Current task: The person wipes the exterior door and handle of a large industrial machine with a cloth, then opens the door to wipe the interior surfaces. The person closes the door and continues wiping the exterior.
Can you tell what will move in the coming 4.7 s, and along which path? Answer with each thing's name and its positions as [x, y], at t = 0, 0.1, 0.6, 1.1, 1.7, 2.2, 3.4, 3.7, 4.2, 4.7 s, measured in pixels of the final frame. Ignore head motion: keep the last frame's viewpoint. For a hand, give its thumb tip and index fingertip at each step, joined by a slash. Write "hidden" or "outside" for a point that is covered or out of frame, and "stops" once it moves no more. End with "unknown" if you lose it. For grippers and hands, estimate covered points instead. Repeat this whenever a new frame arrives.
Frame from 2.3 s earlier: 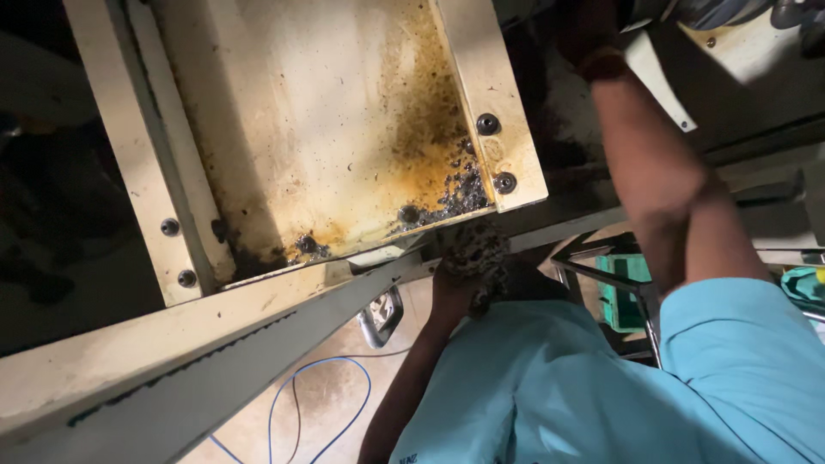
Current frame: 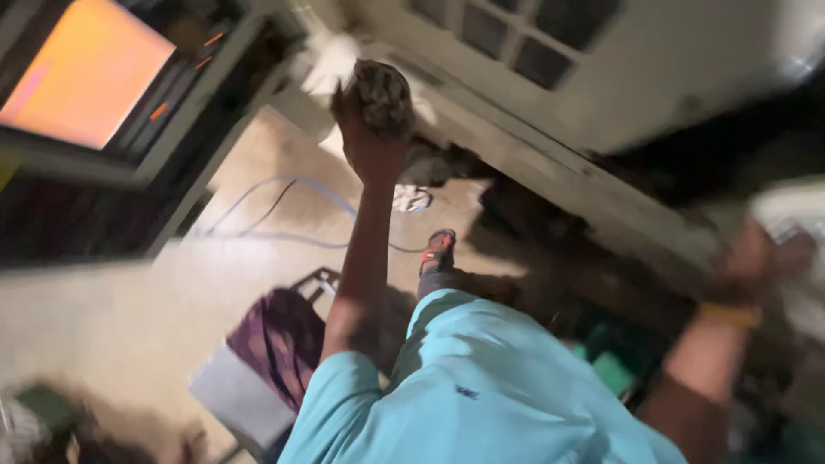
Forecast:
patterned cloth rag: [382, 98] [472, 98] [656, 165] [655, 167] [680, 160] [688, 160] [688, 164] [679, 169] [688, 165] [686, 175]
cream sliding machine door with windows: [554, 58] [545, 66] outside outside outside stops
cream sliding machine door with windows and paper sheet: [793, 226] outside outside outside stops
shiny metal pin: [786, 232] [752, 208] hidden hidden hidden [544, 247] [639, 220] [674, 211] [627, 260] [650, 237]
left hand: [406, 112]/[360, 75] [477, 123]/[445, 67] [637, 183]/[649, 103] [648, 191]/[651, 111] [683, 181]/[693, 123] [684, 182]/[701, 129] [685, 187]/[705, 122] [670, 185]/[695, 118] [680, 174]/[706, 119] [679, 200]/[696, 132]
right hand: [766, 197]/[805, 177] [740, 197]/[777, 177] [627, 188]/[666, 169] [597, 215]/[619, 199] [539, 259]/[546, 254] [540, 240]/[544, 236] [641, 196]/[651, 187] [664, 217]/[671, 218] [653, 246]/[646, 245] [651, 236]/[652, 230]

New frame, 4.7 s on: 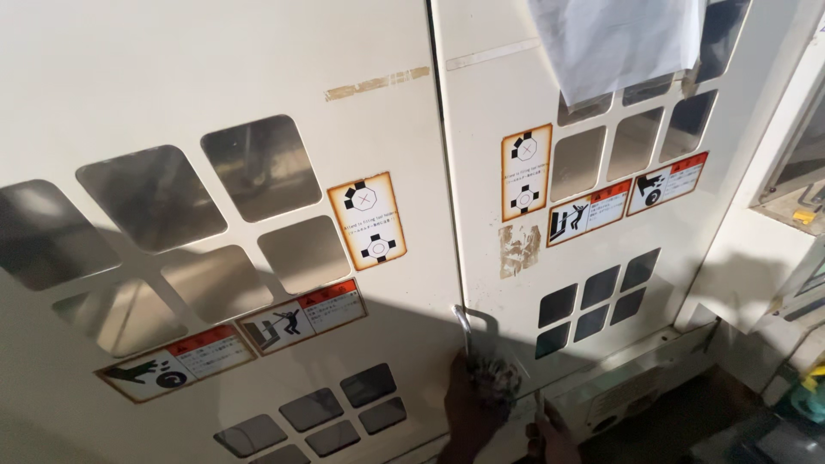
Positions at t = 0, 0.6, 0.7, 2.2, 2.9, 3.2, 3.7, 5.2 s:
patterned cloth rag: [496, 380] [480, 445] [472, 439] [492, 431] [479, 448] [498, 450] outside outside
shiny metal pin: [540, 405] hidden hidden hidden [589, 402] hidden hidden outside
left hand: [510, 396]/[472, 358] [490, 415]/[485, 399] [485, 415]/[482, 402] [485, 423]/[488, 414] [467, 420]/[480, 421] [476, 418]/[495, 423] [495, 433]/[514, 444] outside
right hand: [539, 406]/[536, 398] [492, 434]/[489, 412] [488, 440]/[485, 416] outside/[504, 441] [565, 415]/[574, 417] [527, 440]/[527, 434] outside outside

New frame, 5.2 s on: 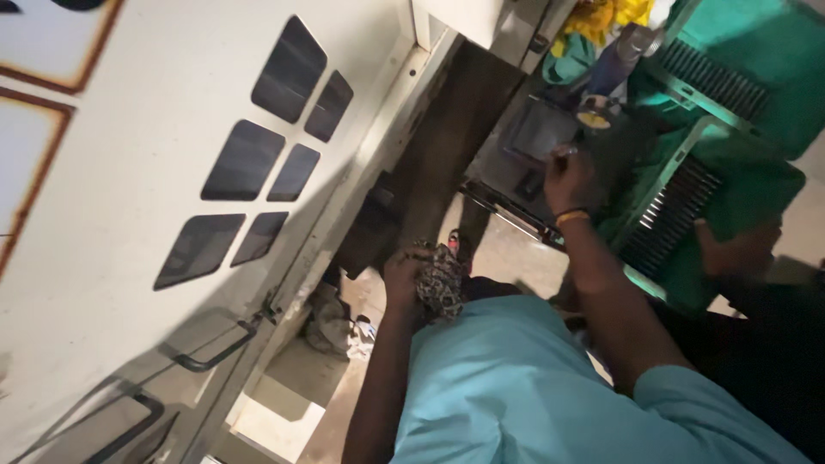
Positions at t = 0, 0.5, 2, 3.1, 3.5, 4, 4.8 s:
patterned cloth rag: [440, 280] [442, 279] [446, 272] [451, 276] [486, 267] [541, 243] [447, 307]
shiny metal pin: [565, 153] [568, 147] [609, 97] [607, 103] [579, 174] [583, 233] [451, 263]
dark U-shaped snap gauge: [526, 184] [526, 184] [526, 184] [526, 184] [526, 184] [523, 194] [426, 290]
left hand: [423, 266]/[427, 256] [428, 263]/[430, 254] [432, 254]/[436, 247] [437, 250]/[445, 246] [500, 220]/[491, 234] [535, 204]/[524, 214] [449, 257]/[462, 259]
right hand: [552, 157]/[558, 155] [553, 148]/[560, 149] [589, 109]/[595, 104] [598, 103]/[601, 106] [559, 187]/[559, 193] [566, 254]/[564, 250] [464, 265]/[479, 276]

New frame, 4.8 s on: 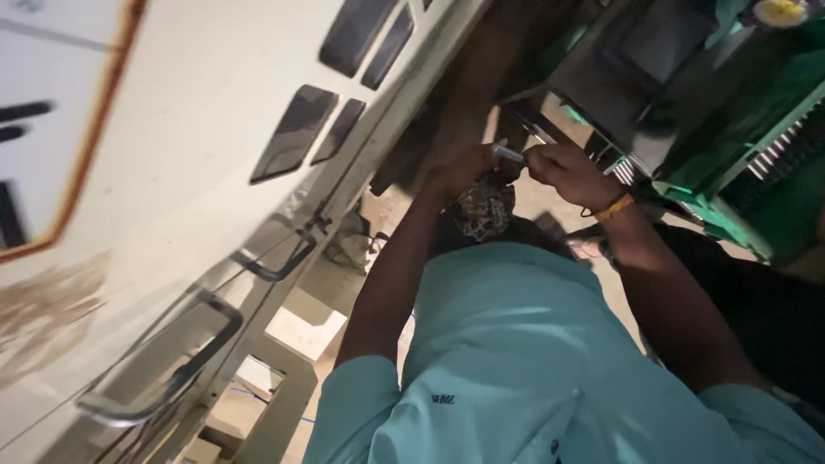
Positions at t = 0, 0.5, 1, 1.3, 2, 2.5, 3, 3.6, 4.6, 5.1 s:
patterned cloth rag: [483, 209] [476, 209] [555, 170] [564, 164] [585, 193] [579, 192] [565, 196] [553, 204] [545, 193] [555, 183]
shiny metal pin: [511, 156] [510, 171] [597, 178] [615, 150] [615, 143] [609, 153] [604, 142] [592, 164] [708, 96] [693, 108]
dark U-shaped snap gauge: [505, 166] [500, 169] [566, 111] [599, 90] [622, 58] stops
flat steel notched snap gauge: [657, 121] [657, 121] [657, 121] [657, 121] [605, 131] [604, 132] [596, 130] [592, 140] [579, 127] [574, 114]
left hand: [500, 154]/[512, 160] [493, 152]/[502, 161] [565, 131]/[554, 129] [571, 126]/[561, 131] [605, 155]/[600, 158] [599, 145]/[595, 152] [569, 140]/[582, 148] [568, 151]/[584, 161] [556, 146]/[555, 147] [552, 137]/[561, 137]
right hand: [528, 158]/[537, 176] [515, 173]/[521, 177] [573, 189]/[578, 203] [601, 163]/[609, 158] [611, 158]/[622, 141] [606, 165]/[614, 161] [610, 156]/[610, 160] [593, 169]/[600, 174] [667, 116]/[694, 103] [654, 122]/[666, 116]

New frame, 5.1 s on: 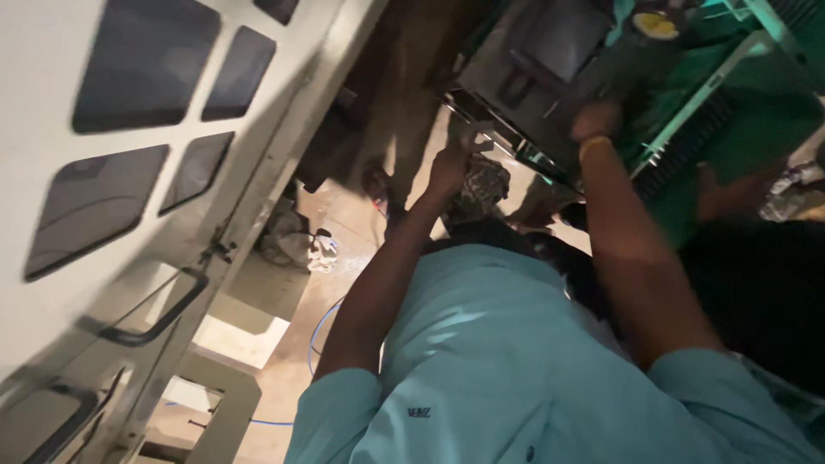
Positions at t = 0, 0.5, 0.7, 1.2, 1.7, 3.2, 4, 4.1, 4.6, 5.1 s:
patterned cloth rag: [480, 188] [468, 200] [466, 202] [467, 206] [465, 208] [463, 205] [469, 202] [467, 200] [470, 207] [518, 173]
shiny metal pin: [603, 93] [481, 144] [481, 145] [479, 151] [481, 157] [514, 104] [485, 121] [474, 132] [475, 140] [581, 163]
flat steel notched snap gauge: [478, 137] [469, 155] [466, 158] [470, 162] [472, 168] [432, 168] [408, 173] [410, 173] [430, 184] [522, 129]
left hand: [469, 143]/[479, 139] [455, 146]/[479, 158] [455, 149]/[477, 158] [456, 152]/[474, 147] [459, 148]/[479, 164] [454, 141]/[472, 154] [431, 124]/[473, 141] [433, 123]/[476, 142] [454, 129]/[488, 142] [529, 133]/[526, 131]
right hand: [569, 110]/[580, 102] [499, 161]/[495, 146] [497, 162]/[491, 149] [494, 170]/[484, 170] [501, 168]/[490, 171] [485, 133]/[489, 140] [505, 137]/[501, 133] [501, 139]/[495, 135] [497, 156]/[487, 147] [544, 173]/[556, 189]

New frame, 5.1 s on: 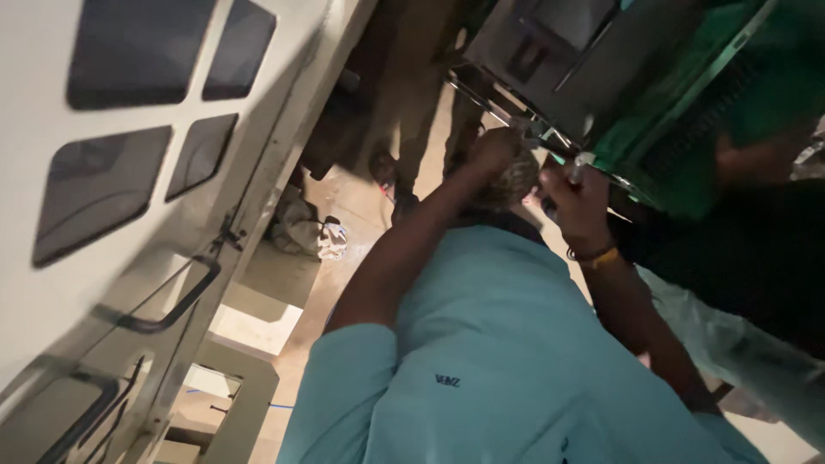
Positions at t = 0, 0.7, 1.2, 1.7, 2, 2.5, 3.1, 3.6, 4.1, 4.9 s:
patterned cloth rag: [512, 179] [513, 130] [467, 197] [450, 211] [454, 209] [452, 184] [452, 179] [454, 162] [446, 170] [452, 174]
shiny metal pin: [580, 168] [583, 169] [509, 142] [482, 159] [481, 161] [476, 137] [483, 131] [474, 99] [465, 108] [467, 117]
dark U-shaped snap gauge: [526, 59] [540, 53] [506, 156] [403, 262] [335, 324] [338, 294] [383, 234] [413, 206] [428, 228] [437, 193]
flat steel notched snap gauge: [526, 131] [584, 97] stops
left hand: [524, 141]/[520, 139] [519, 77]/[479, 83] [480, 140]/[493, 138] [468, 150]/[482, 150] [470, 153]/[485, 140] [463, 127]/[478, 108] [463, 113]/[474, 110] [452, 103]/[466, 83] [444, 102]/[466, 112] [455, 113]/[468, 109]
right hand: [545, 175]/[555, 191] [557, 181]/[556, 200] [533, 154]/[527, 149] [504, 167]/[499, 172] [504, 166]/[494, 169] [483, 159]/[476, 141] [482, 144]/[484, 140] [487, 111]/[484, 119] [488, 118]/[479, 116] [491, 124]/[492, 121]

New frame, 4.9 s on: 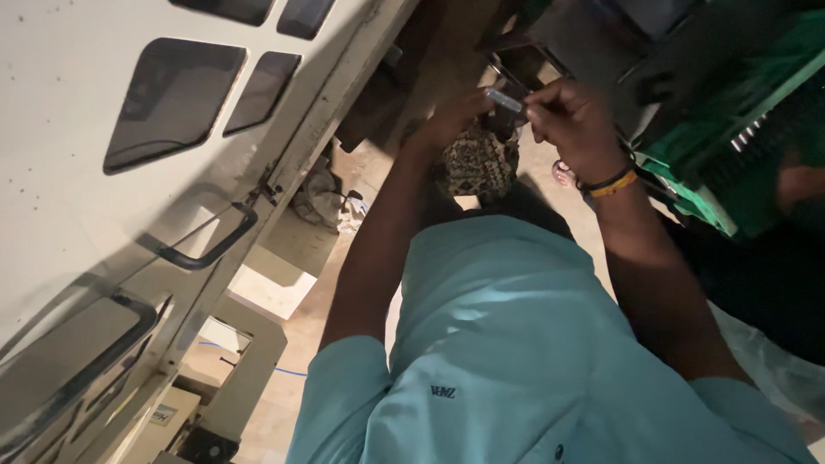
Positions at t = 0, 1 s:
patterned cloth rag: [480, 162] [518, 123]
shiny metal pin: [505, 101] [608, 97]
dark U-shaped snap gauge: [501, 117] [521, 53]
left hand: [491, 100]/[504, 98] [523, 74]/[518, 72]
right hand: [529, 110]/[530, 107] [583, 103]/[577, 102]

